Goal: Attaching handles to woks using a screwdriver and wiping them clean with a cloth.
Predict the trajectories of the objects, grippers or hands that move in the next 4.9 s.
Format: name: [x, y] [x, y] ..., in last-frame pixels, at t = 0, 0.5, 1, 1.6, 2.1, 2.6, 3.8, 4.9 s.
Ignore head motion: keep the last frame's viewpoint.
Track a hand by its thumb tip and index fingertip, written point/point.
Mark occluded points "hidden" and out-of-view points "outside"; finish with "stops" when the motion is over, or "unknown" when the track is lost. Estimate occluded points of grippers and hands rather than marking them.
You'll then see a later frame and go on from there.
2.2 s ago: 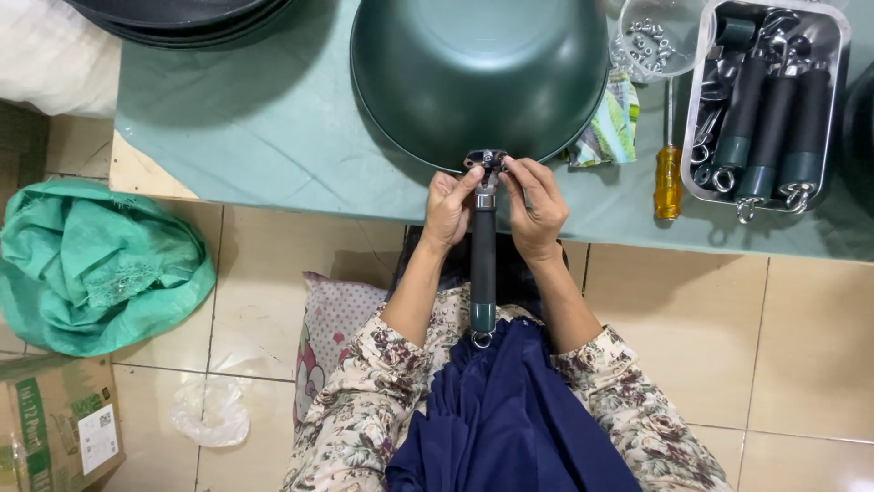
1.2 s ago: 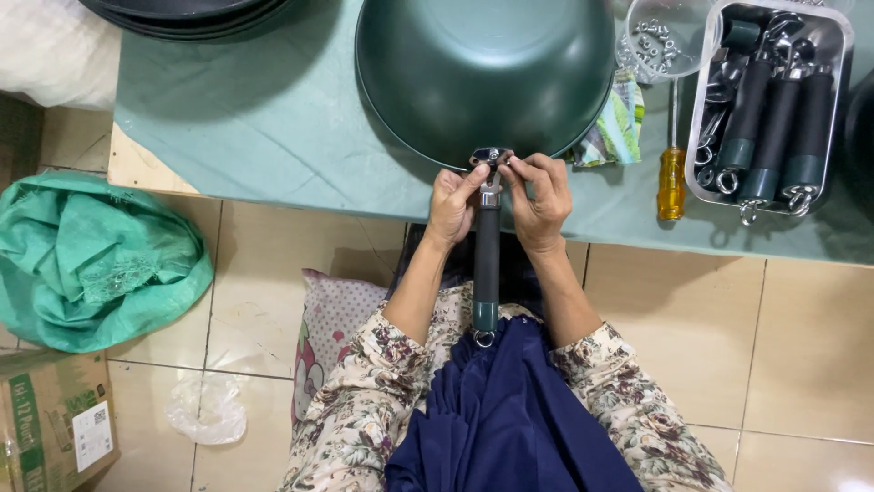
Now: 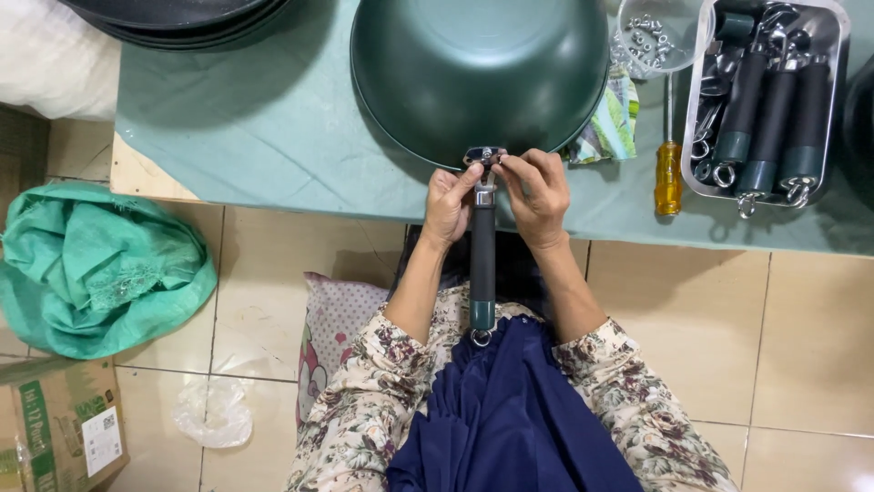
left hand: [483, 171]/[481, 152] [479, 171]/[478, 155] [482, 167]/[481, 148] [481, 167]/[478, 150] [479, 167]/[477, 149] [481, 166]/[477, 148] [482, 166]/[486, 170] [480, 165]/[476, 183]

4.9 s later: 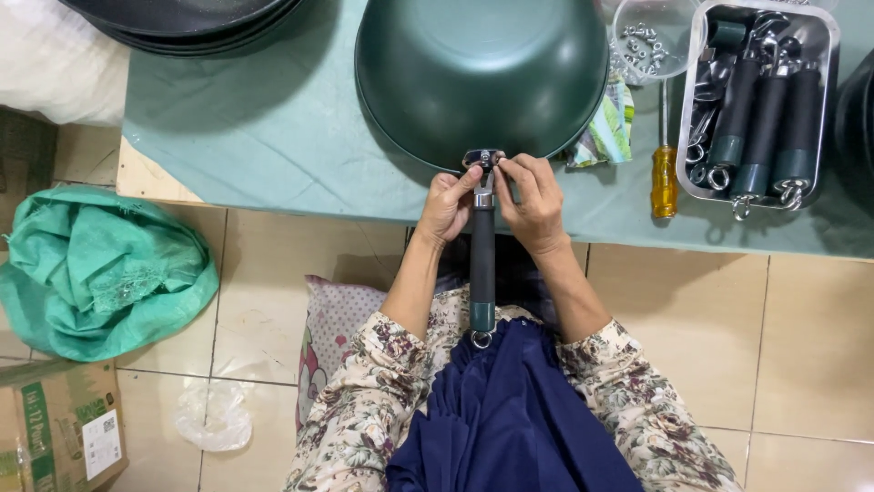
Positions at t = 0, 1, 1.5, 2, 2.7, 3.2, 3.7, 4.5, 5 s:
left hand: [480, 170]/[476, 189] [479, 176]/[483, 169] [479, 177]/[483, 169] [480, 176]/[485, 166] [481, 170]/[486, 162] [479, 169]/[484, 163] [481, 168]/[485, 163] [487, 168]/[479, 186] [507, 153]/[498, 168]
right hand: [498, 166]/[502, 160] [491, 174]/[509, 155] [497, 172]/[504, 157] [504, 166]/[506, 160] [507, 172]/[506, 162] [534, 173]/[510, 157] [533, 172]/[510, 158] [501, 162]/[508, 164] [502, 163]/[512, 164]

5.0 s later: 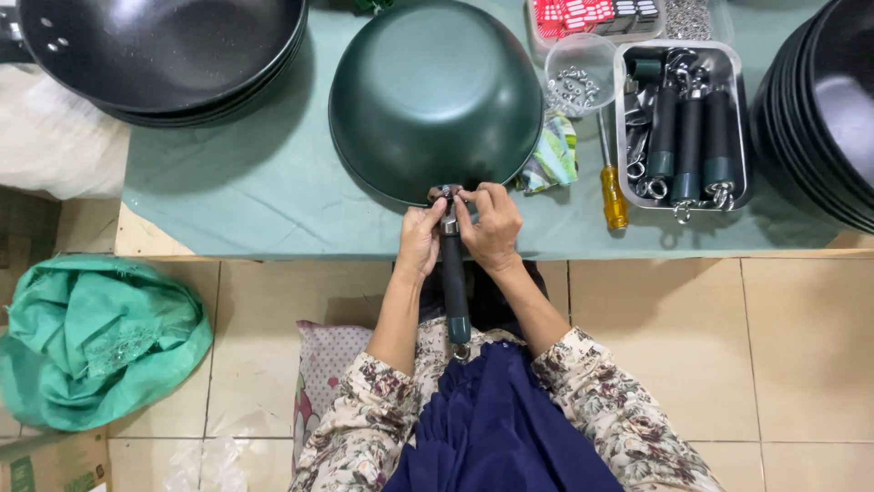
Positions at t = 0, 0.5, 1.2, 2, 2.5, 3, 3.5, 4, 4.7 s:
small silver screw: hidden hidden hidden hidden [578, 62] [449, 215] [454, 231] [475, 225] [479, 223]
left hand: [454, 185]/[448, 198] [447, 210]/[403, 179] [559, 73]/[560, 77] [557, 56]/[554, 52] [563, 60]/[560, 57] [450, 219]/[449, 219] [442, 237]/[448, 231] [423, 217]/[426, 215] [434, 199]/[429, 210]
right hand: [457, 195]/[465, 195] [478, 181]/[485, 176] [591, 81]/[585, 89] [573, 68]/[574, 79] [590, 72]/[583, 62] [454, 220]/[450, 213] [457, 230]/[458, 224] [475, 221]/[478, 222] [484, 217]/[482, 223]

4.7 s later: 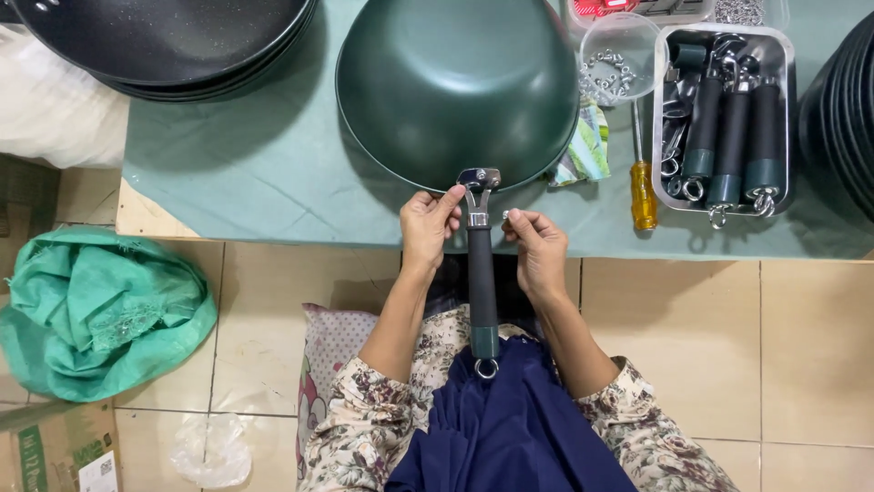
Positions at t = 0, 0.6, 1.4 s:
right hand: [513, 209]/[510, 215] [468, 184]/[463, 192] [457, 194]/[454, 172]

